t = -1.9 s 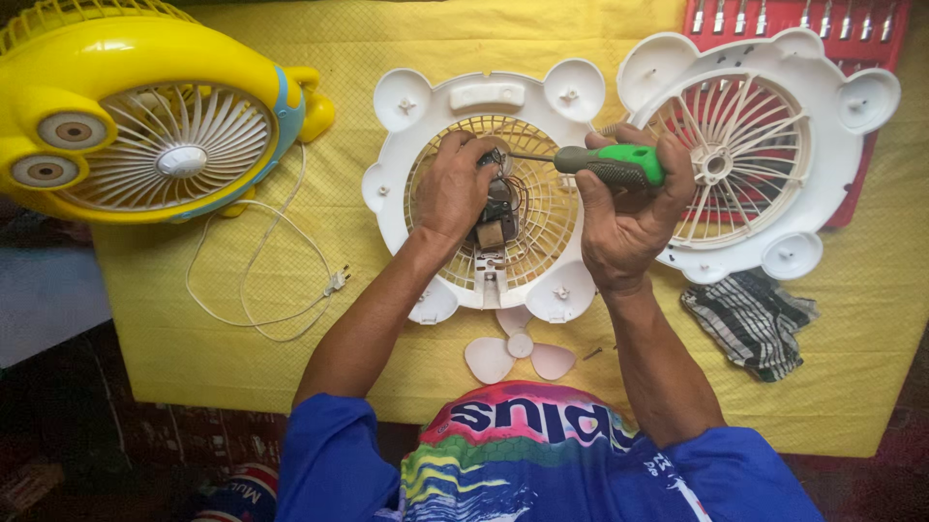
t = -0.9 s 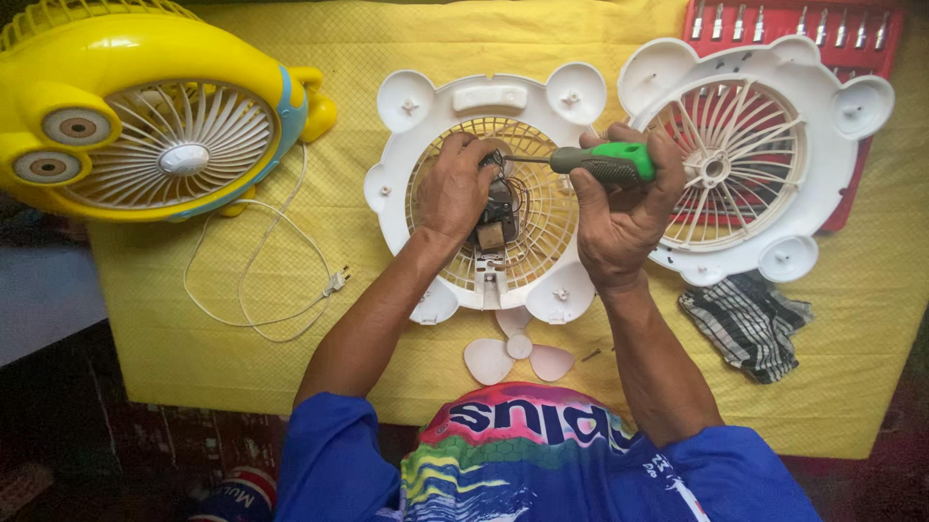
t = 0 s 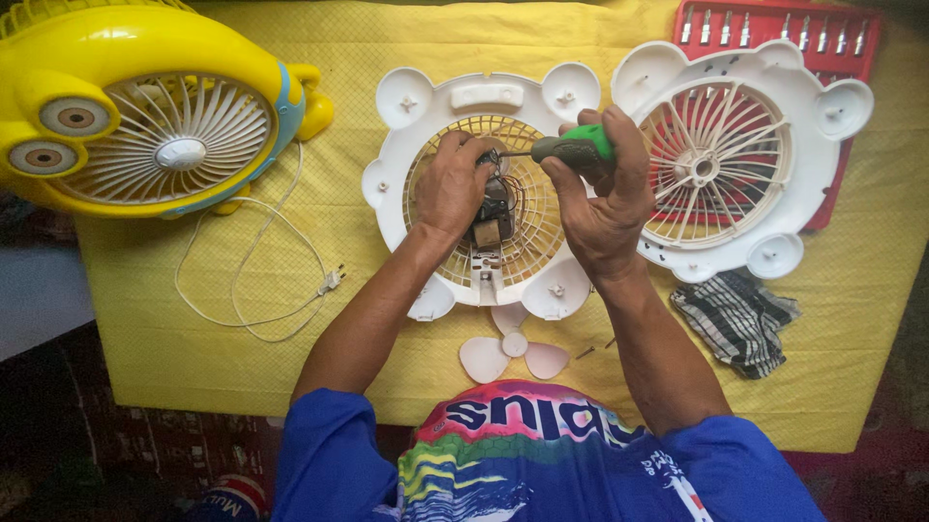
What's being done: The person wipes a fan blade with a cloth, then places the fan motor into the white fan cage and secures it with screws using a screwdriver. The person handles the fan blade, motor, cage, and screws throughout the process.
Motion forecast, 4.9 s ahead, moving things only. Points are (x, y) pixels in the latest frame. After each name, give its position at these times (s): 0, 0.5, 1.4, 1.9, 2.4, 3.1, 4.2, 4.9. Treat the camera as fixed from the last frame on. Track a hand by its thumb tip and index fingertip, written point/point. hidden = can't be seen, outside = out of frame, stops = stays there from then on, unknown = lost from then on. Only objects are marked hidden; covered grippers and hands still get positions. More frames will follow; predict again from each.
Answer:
green and black screwdriver: (565, 149) (553, 133) (527, 145) (520, 154) (525, 153) (523, 158) (544, 141) (562, 137)
left hand: (491, 170)/(494, 146) (492, 170)/(495, 148) (486, 173)/(496, 149) (484, 172)/(488, 144) (481, 171)/(475, 155) (489, 171)/(475, 158) (499, 179)/(504, 140) (492, 162)/(494, 144)
right hand: (546, 166)/(607, 114) (550, 149)/(599, 82) (519, 175)/(536, 118) (513, 178)/(523, 119) (526, 176)/(538, 119) (516, 172)/(528, 121) (546, 168)/(552, 106) (553, 165)/(558, 104)

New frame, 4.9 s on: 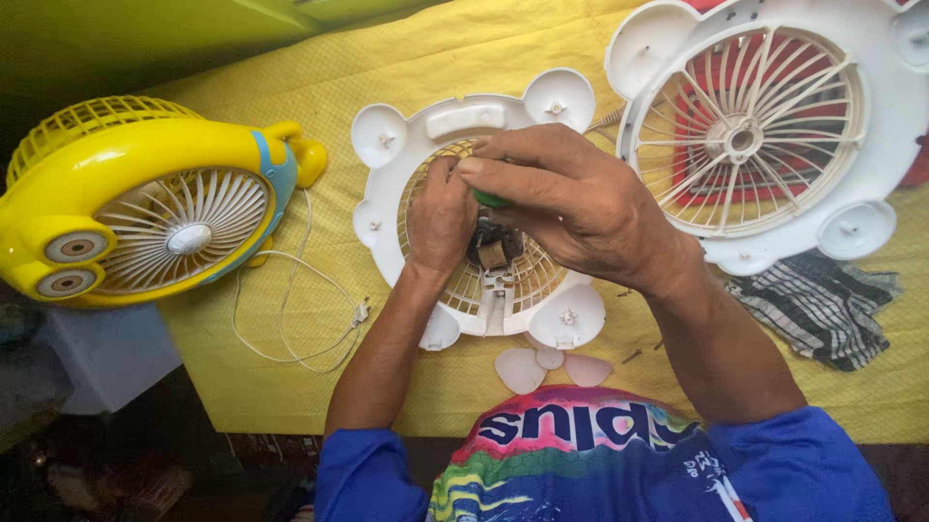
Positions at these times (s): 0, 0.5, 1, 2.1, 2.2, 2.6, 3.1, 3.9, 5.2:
green and black screwdriver: (489, 194) (487, 192) (461, 212) (455, 211) (457, 214) (458, 205) (458, 207) (440, 218) (452, 218)
left hand: (474, 182)/(474, 164) (486, 190)/(478, 169) (479, 187)/(477, 172) (487, 197)/(484, 164) stops
right hand: (492, 219)/(469, 169) (478, 216)/(453, 160) (477, 247)/(451, 191) (450, 226)/(421, 174) (448, 229)/(423, 174) (449, 221)/(428, 166) (465, 242)/(449, 183) (445, 235)/(410, 184) (468, 232)/(428, 192)

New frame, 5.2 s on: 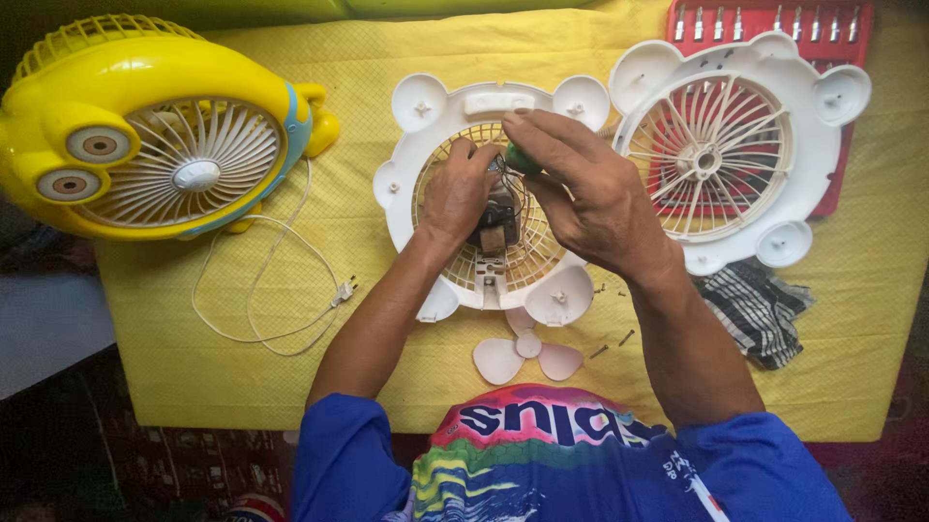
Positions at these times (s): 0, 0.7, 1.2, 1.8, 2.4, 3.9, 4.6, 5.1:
right hand: (524, 180)/(509, 124) (506, 174)/(507, 106) (518, 183)/(522, 118) (506, 170)/(507, 115) (496, 168)/(491, 111) (503, 164)/(507, 100) (517, 168)/(515, 106) (506, 170)/(506, 112)

